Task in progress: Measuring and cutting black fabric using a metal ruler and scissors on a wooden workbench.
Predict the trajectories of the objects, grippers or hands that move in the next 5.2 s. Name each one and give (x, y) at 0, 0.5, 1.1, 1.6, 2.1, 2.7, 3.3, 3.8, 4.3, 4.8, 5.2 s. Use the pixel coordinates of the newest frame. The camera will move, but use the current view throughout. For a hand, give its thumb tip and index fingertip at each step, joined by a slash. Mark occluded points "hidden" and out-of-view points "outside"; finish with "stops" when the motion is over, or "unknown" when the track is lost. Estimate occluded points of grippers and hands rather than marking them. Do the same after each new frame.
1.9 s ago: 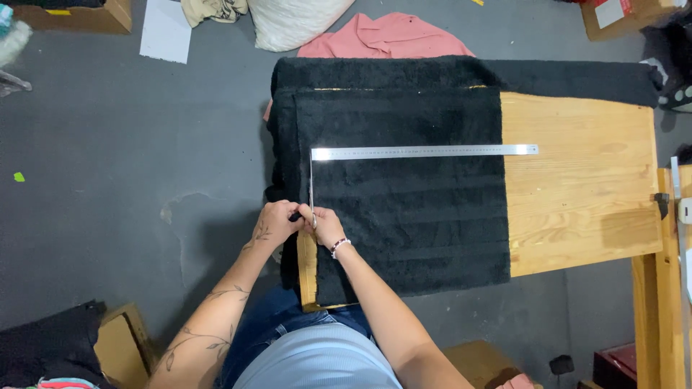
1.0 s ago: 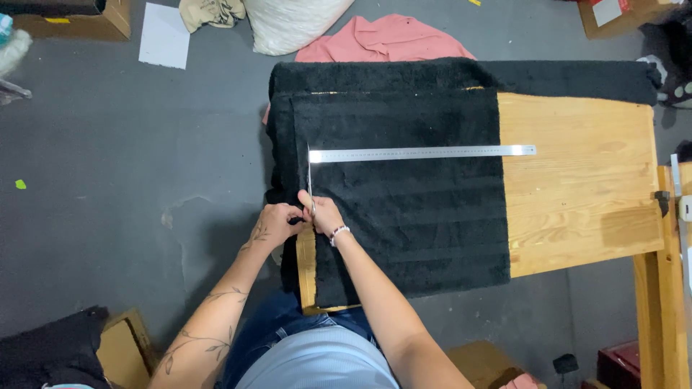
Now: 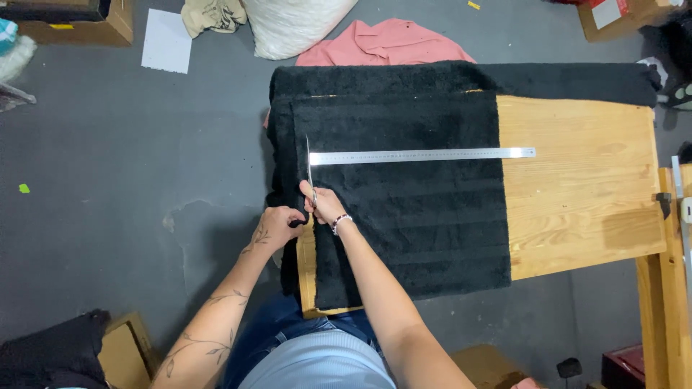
metal scissors: (310, 176) (309, 181) (451, 193) (543, 174) (559, 152) (540, 122) (531, 110) (540, 111) (541, 150) (536, 169) (536, 168)
metal ruler: (423, 156) (423, 156) (423, 156) (416, 160) (419, 147) (406, 123) (401, 122) (391, 121) (407, 117) (403, 120) (411, 118)
left hand: (302, 228)/(304, 220) (304, 229)/(302, 219) (330, 189)/(325, 186) (360, 167)/(365, 152) (369, 156)/(373, 141) (348, 126)/(353, 114) (356, 130)/(360, 118) (382, 164)/(379, 144) (319, 126)/(326, 113) (314, 133)/(319, 123) (328, 134)/(335, 119)
right hand: (298, 180)/(307, 205) (294, 190)/(305, 208) (442, 218)/(444, 219) (519, 161)/(521, 174) (527, 140)/(536, 154) (510, 119)/(521, 131) (504, 119)/(510, 124) (518, 113)/(516, 121) (523, 145)/(513, 153) (516, 166)/(511, 176) (517, 166)/(515, 177)

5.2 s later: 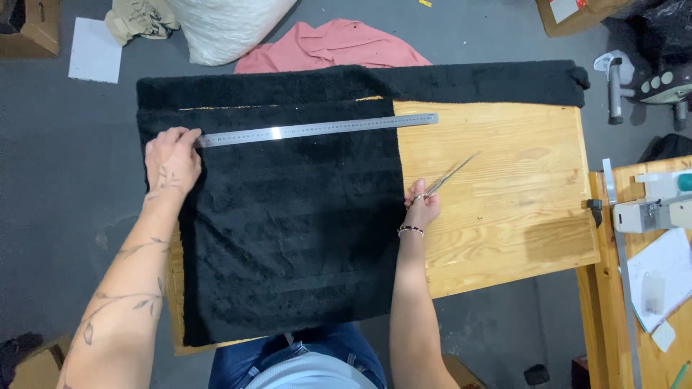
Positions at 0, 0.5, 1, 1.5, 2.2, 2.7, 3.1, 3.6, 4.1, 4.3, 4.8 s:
metal scissors: (441, 180) (434, 182) (431, 189) (378, 196) (169, 241) (168, 203) (166, 198) (171, 203) (164, 191) (167, 193) (158, 171)
black plush fabric: (284, 216) (284, 216) (284, 216) (284, 216) (306, 215) (301, 214) (300, 214) (303, 214) (301, 215) stops
left hand: (192, 152)/(198, 135) (236, 177)/(218, 151) (242, 174)/(214, 149) (204, 189)/(191, 170) (169, 202)/(165, 192) (166, 203)/(165, 196) (168, 207)/(167, 198) (171, 211)/(169, 199) (169, 210)/(165, 204) stops
right hand: (422, 178)/(422, 190) (412, 182)/(412, 195) (412, 189)/(413, 201) (354, 205)/(360, 215) (155, 254)/(170, 278) (149, 216)/(163, 237) (148, 203)/(158, 222) (149, 211)/(166, 228) (146, 193)/(155, 215) (147, 200)/(163, 218) (140, 177)/(156, 202)

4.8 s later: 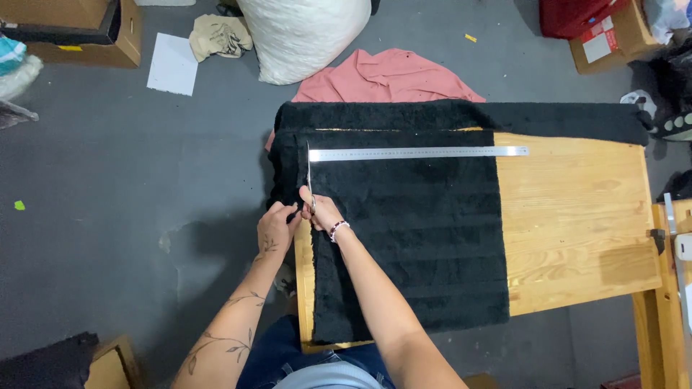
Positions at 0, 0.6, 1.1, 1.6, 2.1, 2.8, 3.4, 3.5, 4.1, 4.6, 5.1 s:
metal scissors: (310, 182) (310, 187) (310, 180) (309, 173) (309, 170) (368, 207) (547, 182) (542, 174) (543, 157) (528, 138) (532, 137)
left hand: (302, 214)/(297, 210) (302, 210)/(295, 209) (302, 206)/(294, 210) (303, 210)/(295, 212) (301, 205)/(295, 211) (304, 215)/(286, 204) (336, 178)/(336, 169) (342, 170)/(346, 161) (342, 163)/(345, 150) (336, 151)/(342, 140) (338, 149)/(341, 137)
right hand: (298, 186)/(303, 209) (298, 195)/(305, 217) (294, 187)/(304, 207) (298, 177)/(303, 202) (294, 179)/(305, 197) (367, 221)/(366, 238) (524, 168)/(518, 177) (518, 162)/(519, 173) (514, 149)/(522, 160) (497, 139)/(508, 150) (504, 141)/(514, 152)

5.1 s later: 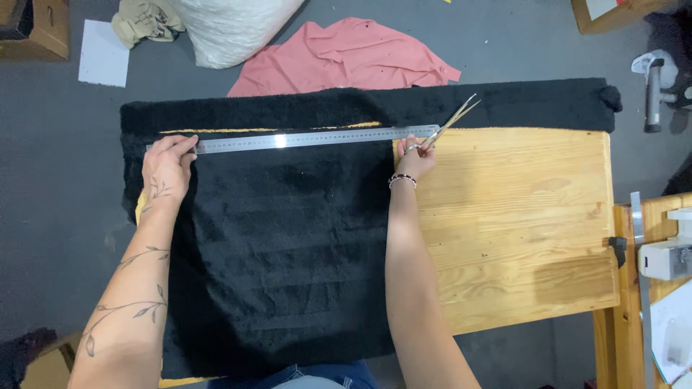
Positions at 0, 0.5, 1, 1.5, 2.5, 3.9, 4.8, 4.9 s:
metal scissors: (441, 130) (435, 192) (211, 230) (133, 216) (143, 176) (144, 175) (140, 165) (133, 163)
black plush fabric: (278, 243) (278, 243) (278, 243) (292, 245) stops
left hand: (195, 154)/(197, 141) (187, 207)/(192, 190) (136, 224)/(127, 212) (142, 188)/(131, 171) (139, 182)/(137, 171) stops
right hand: (410, 135)/(421, 148) (411, 181)/(407, 196) (193, 260)/(206, 264) (110, 228)/(132, 251) (126, 191)/(139, 211) (124, 187)/(139, 204) (121, 172)/(137, 196) (111, 164)/(131, 192)

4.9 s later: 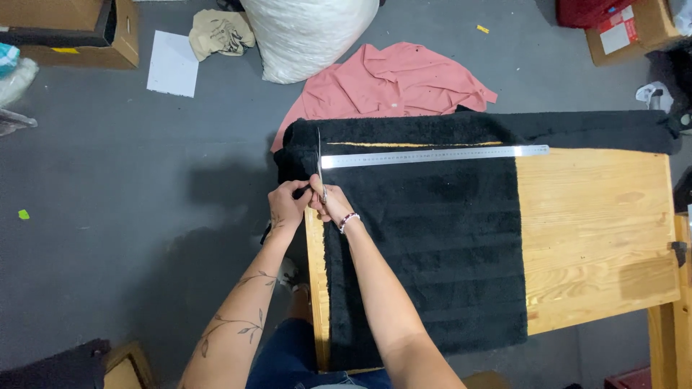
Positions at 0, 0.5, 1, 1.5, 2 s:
metal scissors: (321, 173) (319, 169) (365, 175) (372, 140) (352, 135)
black plush fabric: (419, 251) (420, 250) (420, 245) (421, 227) (416, 218)
left hand: (310, 189)/(307, 184) (309, 188)/(306, 183) (309, 184)/(306, 177) (306, 168)/(301, 164) (305, 161)/(300, 159)
right hand: (308, 174)/(312, 199) (305, 174)/(313, 195) (365, 196)/(382, 202) (383, 155)/(396, 150) (363, 148)/(377, 136)

